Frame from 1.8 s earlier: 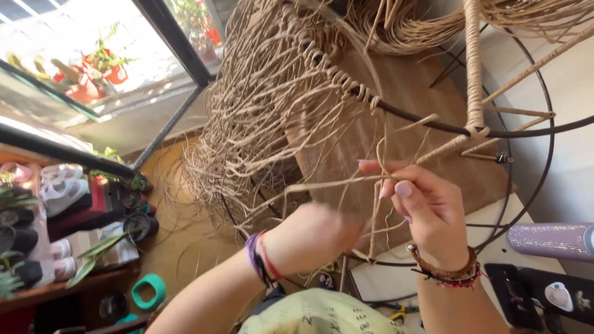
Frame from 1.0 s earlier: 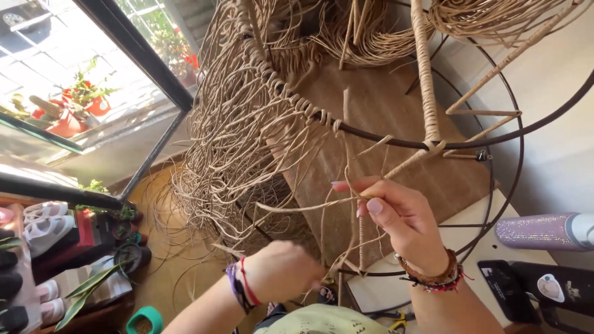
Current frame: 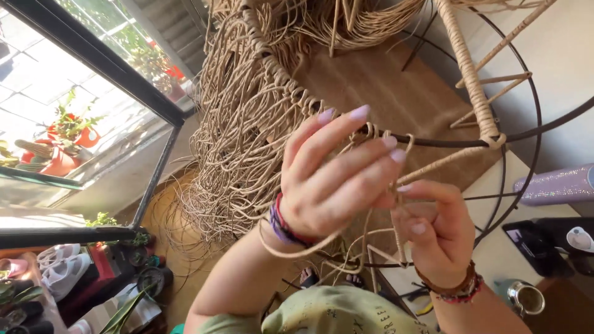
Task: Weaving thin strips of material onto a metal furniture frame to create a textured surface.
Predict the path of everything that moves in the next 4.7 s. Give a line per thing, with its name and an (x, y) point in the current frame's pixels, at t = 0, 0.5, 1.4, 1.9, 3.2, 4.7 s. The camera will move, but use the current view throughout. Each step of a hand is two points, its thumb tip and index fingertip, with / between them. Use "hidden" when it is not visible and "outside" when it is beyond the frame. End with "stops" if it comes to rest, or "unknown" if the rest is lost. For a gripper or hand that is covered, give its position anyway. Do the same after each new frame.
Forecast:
tan paper cord strand: (395, 190) (399, 154) (402, 176) (394, 183) (382, 230) hidden
left hand: (395, 204)/(403, 154) (377, 76)/(385, 91) (384, 200)/(389, 222) (356, 205)/(366, 220) (265, 278)/(272, 281) outside
right hand: (417, 222)/(406, 194) (418, 208)/(402, 206) (400, 230)/(387, 229) (422, 201)/(405, 212) (356, 245)/(359, 234) outside

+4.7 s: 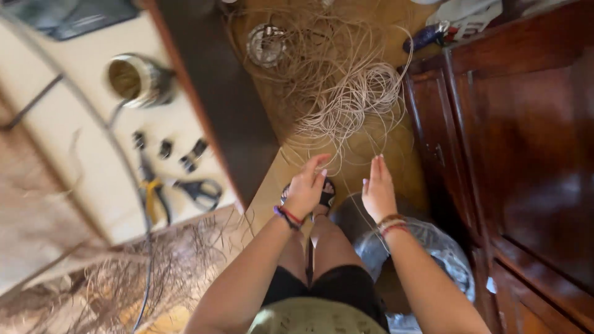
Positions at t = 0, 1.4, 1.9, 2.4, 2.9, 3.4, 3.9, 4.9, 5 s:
tan paper cord strand: (376, 153) (359, 184) (339, 201) (374, 140) (439, 107) (389, 66) (452, 188) (365, 121) (355, 129)
left hand: (324, 172)/(329, 154) (353, 153)/(396, 162) (271, 115)/(315, 124) (351, 70)/(394, 69) (370, 169)/(361, 188) outside (366, 83)/(396, 49) outside outside
right hand: (366, 179)/(374, 156) (387, 230)/(376, 226) (403, 196)/(406, 193) (405, 182)/(386, 201) outside (398, 142)/(374, 138) (475, 50)/(462, 69) (409, 158)/(416, 175) (399, 134)/(381, 145)

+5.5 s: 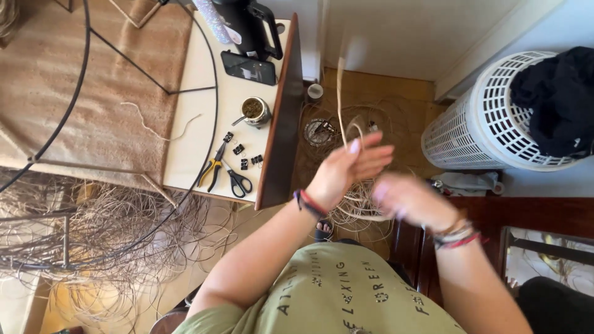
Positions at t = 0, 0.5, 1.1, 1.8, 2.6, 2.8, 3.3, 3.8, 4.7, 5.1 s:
tan paper cord strand: (357, 190) (396, 198) (407, 195) (384, 171) (366, 165) (392, 171) (375, 165) (371, 171) (384, 164) (380, 174)
left hand: (358, 141)/(382, 136) (359, 186)/(378, 195) (362, 209)/(368, 226) (378, 188)/(392, 202) (365, 184)/(373, 195) (355, 188)/(366, 203) (359, 130)/(381, 139) (351, 113)/(371, 109) (363, 153)/(368, 157) (334, 132)/(340, 131)
right hand: (387, 188)/(372, 196) (440, 151)/(414, 119) (508, 134)/(483, 128) (425, 149)/(399, 143) (400, 138)/(376, 140) (463, 113)/(445, 119) (368, 195)/(365, 204) (383, 204)/(387, 213) (412, 178)/(424, 199) (428, 158)/(414, 165)

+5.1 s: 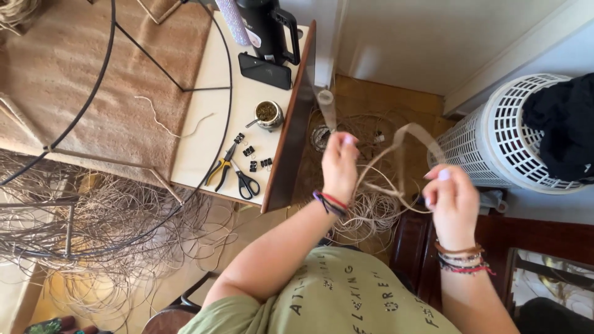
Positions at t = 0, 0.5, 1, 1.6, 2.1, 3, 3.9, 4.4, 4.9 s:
tan paper cord strand: (394, 186) (379, 182) (381, 157) (371, 173) (399, 183) (381, 167) (372, 137) (387, 188) (402, 124)
left hand: (350, 140)/(356, 140) (378, 136)/(397, 151) (394, 161)/(401, 184) (346, 142)/(363, 151) (377, 209)/(367, 228) (390, 126)/(392, 146) (360, 168)/(367, 168) (363, 170)/(375, 156) (374, 154)/(374, 149)
right hand: (445, 173)/(430, 179) (388, 211)/(388, 221) (402, 159)/(389, 151) (444, 131)/(438, 131) (421, 125)/(412, 133) (384, 189)/(374, 196) (385, 142)/(363, 150) (401, 144)/(391, 154) (435, 145)/(424, 149)

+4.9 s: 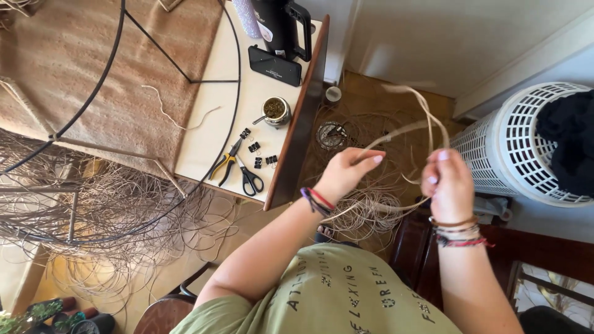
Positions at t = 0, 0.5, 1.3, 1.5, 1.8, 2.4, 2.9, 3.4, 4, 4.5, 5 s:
tan paper cord strand: (413, 130) (402, 143) (385, 164) (380, 169) (377, 204) (281, 213) (197, 277) (172, 287) (191, 284) (179, 288) (185, 264)
left hand: (382, 159)/(382, 154) (393, 176)/(397, 171) (382, 148)/(394, 159) (372, 157)/(381, 171) (356, 173)/(362, 174) (248, 198)/(270, 188) (165, 253)/(193, 234) (137, 258)/(162, 250) (166, 287)/(174, 284) (169, 322)/(159, 267) (94, 301)/(123, 299)
right hand: (445, 153)/(433, 157) (406, 160)/(393, 153) (371, 196)/(364, 195) (387, 182)/(384, 146) (411, 150)/(392, 157) (291, 224)/(285, 232) (220, 291)/(209, 297) (199, 302)/(189, 303) (203, 296)/(205, 285) (189, 297)/(195, 291) (231, 280)/(232, 273)

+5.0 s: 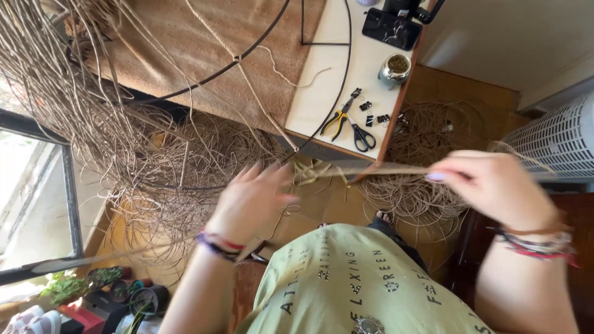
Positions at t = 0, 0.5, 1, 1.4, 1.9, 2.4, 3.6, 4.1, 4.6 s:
tan paper cord strand: (371, 171) (362, 164) (379, 173) (356, 192) (339, 150) (351, 161) (333, 193) (337, 181) (338, 169)
left hand: (278, 203)/(297, 208) (249, 177)/(239, 189) (318, 196)/(339, 189) (342, 203)/(331, 146) (236, 163)/(231, 164) (263, 176)/(276, 165) (338, 208)/(330, 159) (314, 185)/(310, 189) (315, 172)/(308, 179)
right hand: (437, 178)/(429, 176) (483, 166)/(473, 164) (423, 178)/(418, 175) (384, 192)/(382, 191) (439, 167)/(431, 168) (425, 165)/(418, 162) (349, 192)/(346, 189) (364, 179)/(351, 177) (365, 172)/(360, 168)

